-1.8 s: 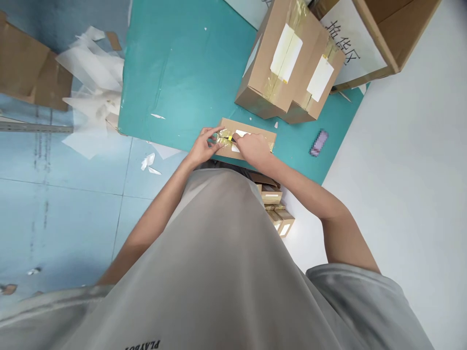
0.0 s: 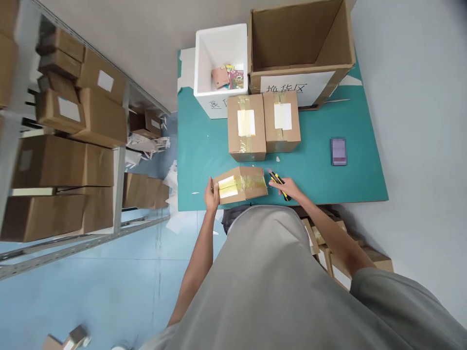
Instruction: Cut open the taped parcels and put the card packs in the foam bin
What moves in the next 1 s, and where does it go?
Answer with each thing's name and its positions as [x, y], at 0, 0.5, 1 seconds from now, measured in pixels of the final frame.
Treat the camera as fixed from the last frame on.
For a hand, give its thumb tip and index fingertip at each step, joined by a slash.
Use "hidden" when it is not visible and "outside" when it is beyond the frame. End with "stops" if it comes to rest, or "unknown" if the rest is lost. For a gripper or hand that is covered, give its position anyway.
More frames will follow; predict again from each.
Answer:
small taped cardboard parcel: [239, 185] [282, 176] [284, 175]
yellow and black utility knife: [279, 185] [309, 172] [288, 189]
left hand: [217, 183]/[210, 177] [262, 178]/[260, 171] [266, 171]/[263, 171]
right hand: [268, 184]/[272, 187] [300, 175]/[303, 171] [288, 193]/[286, 184]

